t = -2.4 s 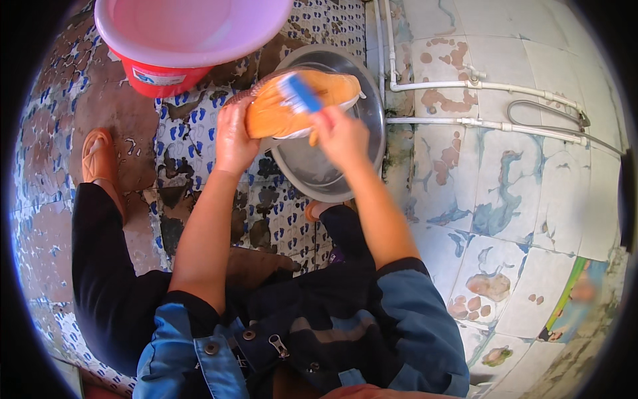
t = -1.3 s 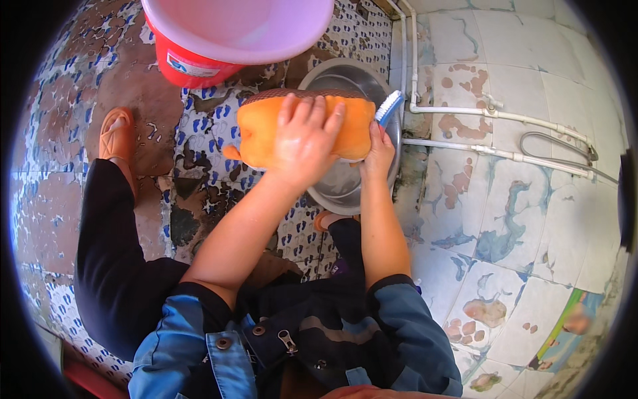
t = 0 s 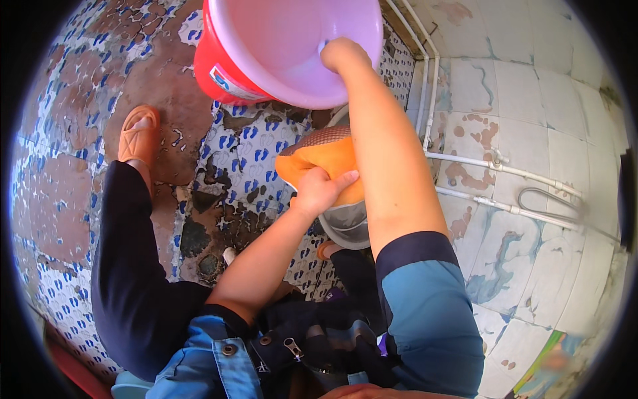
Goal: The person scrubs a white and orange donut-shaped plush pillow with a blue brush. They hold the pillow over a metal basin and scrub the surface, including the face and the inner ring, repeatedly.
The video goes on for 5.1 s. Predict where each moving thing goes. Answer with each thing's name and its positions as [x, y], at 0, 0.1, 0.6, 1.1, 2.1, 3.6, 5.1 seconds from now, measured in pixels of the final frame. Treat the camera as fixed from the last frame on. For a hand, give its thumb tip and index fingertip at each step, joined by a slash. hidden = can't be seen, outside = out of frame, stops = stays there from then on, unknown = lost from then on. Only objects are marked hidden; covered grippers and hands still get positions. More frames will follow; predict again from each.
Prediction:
orange and white plush pillow: [324, 163] [326, 168] [337, 159] [357, 160] [348, 177] [345, 140] [341, 145]
blue scrub brush with red handle: [324, 46] [320, 47] [296, 55] [338, 192] [395, 163] [347, 183] [373, 150]
left hand: [355, 174]/[344, 173] [358, 176]/[345, 177] [353, 168]/[345, 166] [338, 169]/[337, 166] [346, 186]/[341, 186] [306, 139]/[311, 145] [327, 153]/[320, 152]
right hand: [330, 55]/[332, 54] [322, 62]/[325, 64] [317, 56]/[308, 61] [359, 210]/[367, 192] [382, 187]/[389, 171] [360, 198]/[372, 179] [367, 184]/[376, 161]

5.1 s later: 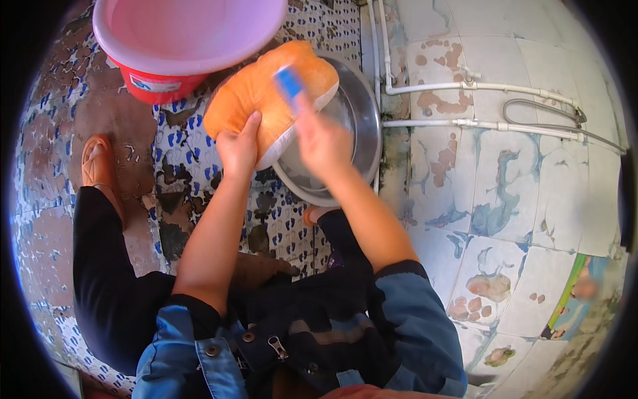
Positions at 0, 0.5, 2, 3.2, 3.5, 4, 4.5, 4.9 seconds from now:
orange and white plush pillow: [269, 100] [261, 99] [261, 113] [279, 132] [281, 132] [279, 122] [277, 124] [276, 117]
blue scrub brush with red handle: [293, 90] [315, 81] [318, 92] [311, 96] [294, 109] [344, 108] [332, 102] [272, 132]
left hand: [255, 112]/[251, 115] [240, 110]/[239, 109] [248, 134]/[245, 131] [271, 144]/[269, 138] [271, 148]/[269, 141] [257, 136]/[255, 126] [253, 137]/[249, 127] [250, 135]/[249, 126]
right hand: [300, 127]/[299, 100] [304, 112]/[310, 88] [319, 118]/[325, 102] [311, 122]/[313, 105] [316, 128]/[317, 108] [341, 128]/[349, 111] [338, 121]/[343, 105] [291, 154]/[289, 127]

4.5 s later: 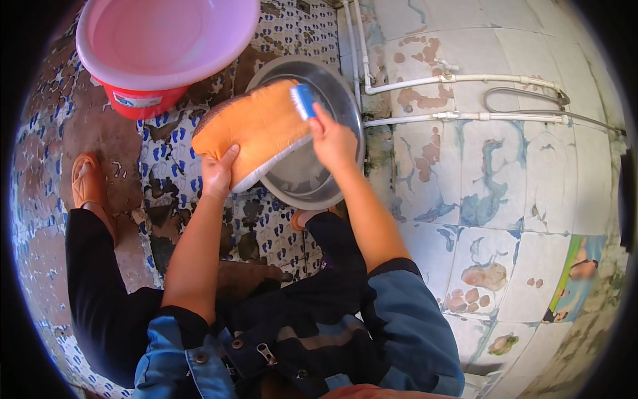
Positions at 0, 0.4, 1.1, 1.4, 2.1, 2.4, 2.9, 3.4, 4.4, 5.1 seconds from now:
orange and white plush pillow: [255, 132] [253, 125] [258, 115] [259, 117] [254, 114] [250, 112] [247, 109] [245, 111] [242, 142] [253, 142]
blue scrub brush with red handle: [307, 106] [248, 140] [235, 151] [234, 141] [292, 98] [283, 113] [267, 119] [254, 129] [289, 120] [304, 100]
left hand: [232, 147]/[229, 137] [230, 144]/[228, 135] [224, 129]/[237, 128] [224, 130]/[236, 132] [233, 120]/[232, 121] [228, 115]/[229, 122] [222, 118]/[226, 125] [218, 125]/[221, 128] [227, 161]/[226, 149] [228, 146]/[223, 137]
right hand: [315, 124]/[319, 107] [269, 160]/[265, 134] [266, 154]/[267, 123] [263, 151]/[266, 123] [302, 118]/[309, 100] [284, 133]/[295, 114] [277, 132]/[287, 115] [268, 151]/[271, 129] [295, 139]/[303, 119] [304, 121]/[307, 108]

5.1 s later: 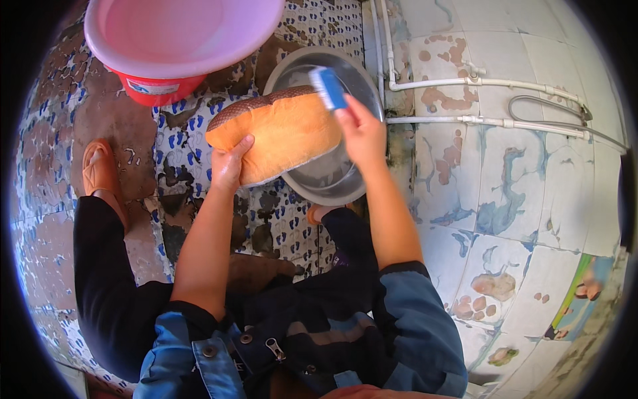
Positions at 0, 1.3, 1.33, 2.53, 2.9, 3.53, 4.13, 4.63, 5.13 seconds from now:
orange and white plush pillow: [275, 134] [281, 130] [281, 125] [286, 138] [291, 134] [291, 121] [277, 114] [267, 116] [278, 137]
blue scrub brush with red handle: [332, 94] [356, 110] [341, 111] [330, 96] [292, 122] [305, 127] [342, 103] [333, 108] [344, 130]
left hand: [249, 136]/[244, 127] [261, 130]/[256, 117] [259, 129]/[255, 116] [287, 140]/[282, 131] [286, 143]/[281, 135] [276, 121]/[272, 113] [255, 118]/[251, 112] [241, 123]/[243, 118] [248, 140]/[245, 128]
right hand: [331, 116]/[335, 102] [347, 129]/[356, 114] [346, 133]/[354, 116] [332, 119]/[337, 101] [306, 147]/[309, 123] [310, 155]/[319, 128] [340, 122]/[351, 103] [335, 128]/[342, 112] [349, 139]/[351, 131]

